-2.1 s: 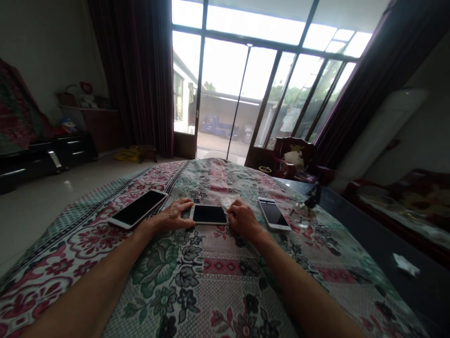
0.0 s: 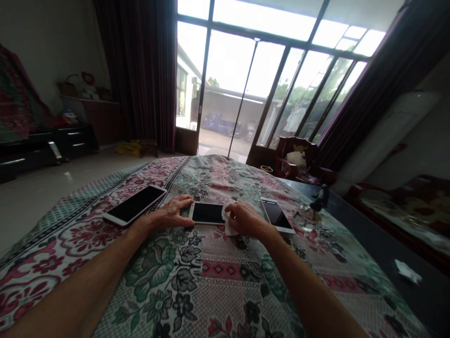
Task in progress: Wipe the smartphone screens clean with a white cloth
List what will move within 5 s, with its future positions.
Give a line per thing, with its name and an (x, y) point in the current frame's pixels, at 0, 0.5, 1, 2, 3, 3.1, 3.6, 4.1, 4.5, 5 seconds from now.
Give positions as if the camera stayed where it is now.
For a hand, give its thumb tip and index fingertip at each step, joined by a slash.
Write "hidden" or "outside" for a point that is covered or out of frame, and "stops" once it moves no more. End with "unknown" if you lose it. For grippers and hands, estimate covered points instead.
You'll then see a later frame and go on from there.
white cloth: (229, 219) (222, 218) (208, 201) (219, 205) (215, 210) (213, 209) (200, 209) (199, 219) (200, 221) (201, 222)
left hand: (191, 223)/(196, 203) (192, 222)/(195, 203) (189, 223)/(193, 203) (191, 211)/(194, 195) (192, 222)/(193, 204) (192, 223)/(194, 204) (189, 226)/(194, 204) (185, 224)/(193, 204) (187, 223)/(192, 203) (191, 227)/(192, 208)
right hand: (233, 218)/(226, 218) (219, 213)/(215, 219) (202, 224)/(194, 219) (231, 203)/(221, 196) (220, 218)/(212, 211) (219, 216)/(210, 210) (205, 219)/(195, 212) (205, 227)/(190, 224) (203, 229)/(190, 223) (205, 234)/(189, 227)

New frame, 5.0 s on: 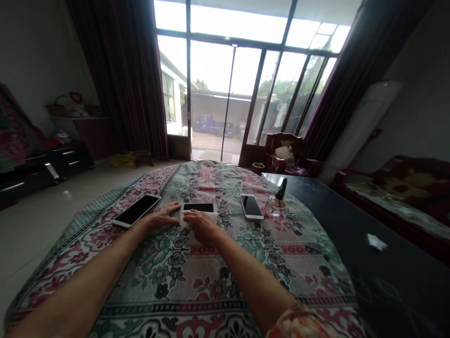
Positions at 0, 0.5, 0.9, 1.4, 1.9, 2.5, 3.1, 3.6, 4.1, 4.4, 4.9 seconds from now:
white cloth: (190, 219) (200, 209) (206, 202) (196, 207) (196, 224) (192, 201) (190, 216) (209, 201) (196, 206) (208, 193) (214, 192)
left hand: (182, 223)/(184, 209) (178, 223)/(182, 206) (183, 222)/(182, 204) (184, 221)/(183, 205) (184, 222)/(184, 205) (178, 220)/(182, 208) (174, 215)/(182, 207) (178, 216)/(182, 207) (181, 219)/(182, 206) (186, 220)/(186, 200) (203, 221)/(207, 202)
right hand: (193, 227)/(181, 223) (210, 214)/(194, 210) (212, 204)/(200, 201) (200, 210)/(191, 209) (206, 227)/(191, 227) (199, 204)/(188, 202) (193, 226)/(180, 223) (215, 205)/(203, 202) (200, 212)/(190, 211) (214, 197)/(204, 194) (222, 195)/(212, 189)

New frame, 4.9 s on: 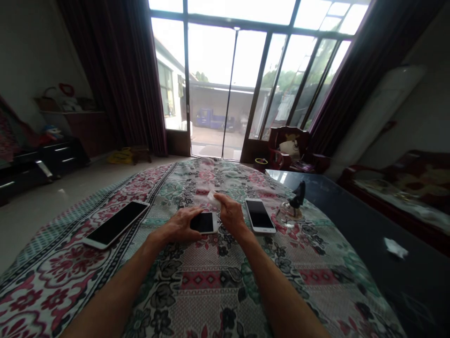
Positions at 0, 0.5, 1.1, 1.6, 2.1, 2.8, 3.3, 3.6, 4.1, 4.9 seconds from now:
white smartphone: (201, 223) (188, 209) stops
white cloth: (213, 198) (207, 191) (204, 203) (206, 209) (208, 206) (205, 204) (206, 206) (206, 206) (206, 205) (200, 202)
left hand: (200, 235)/(205, 210) (186, 223)/(192, 199) (188, 224)/(191, 198) (188, 224)/(191, 198) (187, 220)/(188, 196) (187, 222)/(193, 200) stops
right hand: (222, 203)/(210, 195) (221, 201)/(209, 193) (214, 210)/(200, 203) (214, 213)/(201, 206) (218, 207)/(207, 203) (212, 206)/(201, 201) stops

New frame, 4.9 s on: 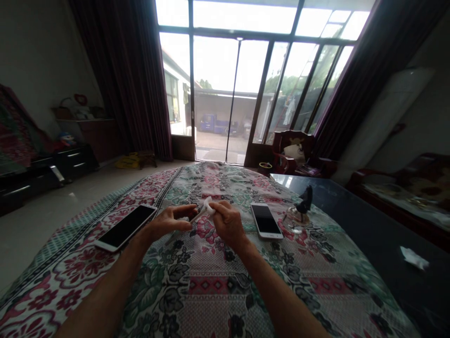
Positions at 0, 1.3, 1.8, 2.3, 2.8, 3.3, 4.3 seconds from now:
white smartphone: (195, 215) (197, 217) (195, 215) (194, 215) (178, 225) (175, 226) (197, 230)
white cloth: (207, 207) (208, 208) (212, 207) (210, 211) (219, 227) (220, 236) (213, 215)
left hand: (191, 226)/(198, 206) (191, 228)/(199, 210) (188, 225)/(197, 206) (191, 224)/(198, 207) (192, 219)/(181, 208) (192, 217)/(175, 211) (187, 221)/(188, 207)

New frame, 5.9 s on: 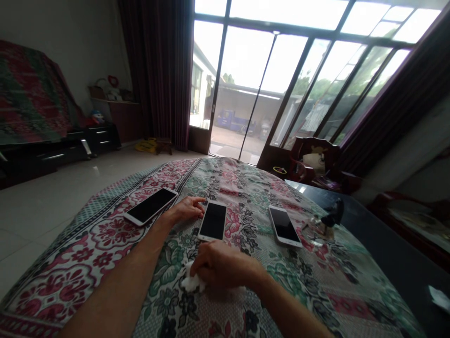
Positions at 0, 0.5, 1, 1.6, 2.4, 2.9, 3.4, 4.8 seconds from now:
white smartphone: (214, 221) (213, 222) (217, 216) (283, 221) (287, 225) stops
white cloth: (192, 278) (225, 297) stops
larger white smartphone: (152, 206) (152, 206) (152, 206) (152, 206) (152, 206) (152, 206) (152, 206) (191, 210)
left hand: (203, 215)/(208, 201) (204, 217)/(205, 206) (212, 216)/(213, 213) (274, 218)/(270, 213) (281, 228)/(278, 225) (283, 226)/(281, 224) (220, 205)/(222, 198) (187, 224)/(185, 205)
right hand: (204, 268)/(193, 280) (225, 241)/(226, 246) unknown

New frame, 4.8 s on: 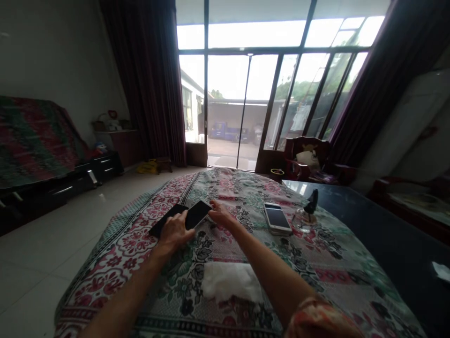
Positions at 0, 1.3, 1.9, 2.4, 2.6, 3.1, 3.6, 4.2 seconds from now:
white cloth: (231, 282) (231, 282) (231, 282) (231, 282) (231, 282) (213, 284) (224, 236) (234, 224)
larger white smartphone: (195, 216) hidden (222, 227) (224, 227) stops
left hand: (193, 228)/(190, 213) (195, 215)/(195, 210) (211, 221)/(215, 218) (211, 224)/(216, 217) (212, 224)/(216, 217) (212, 223)/(216, 217) (212, 224)/(216, 217) (231, 238)/(217, 213)

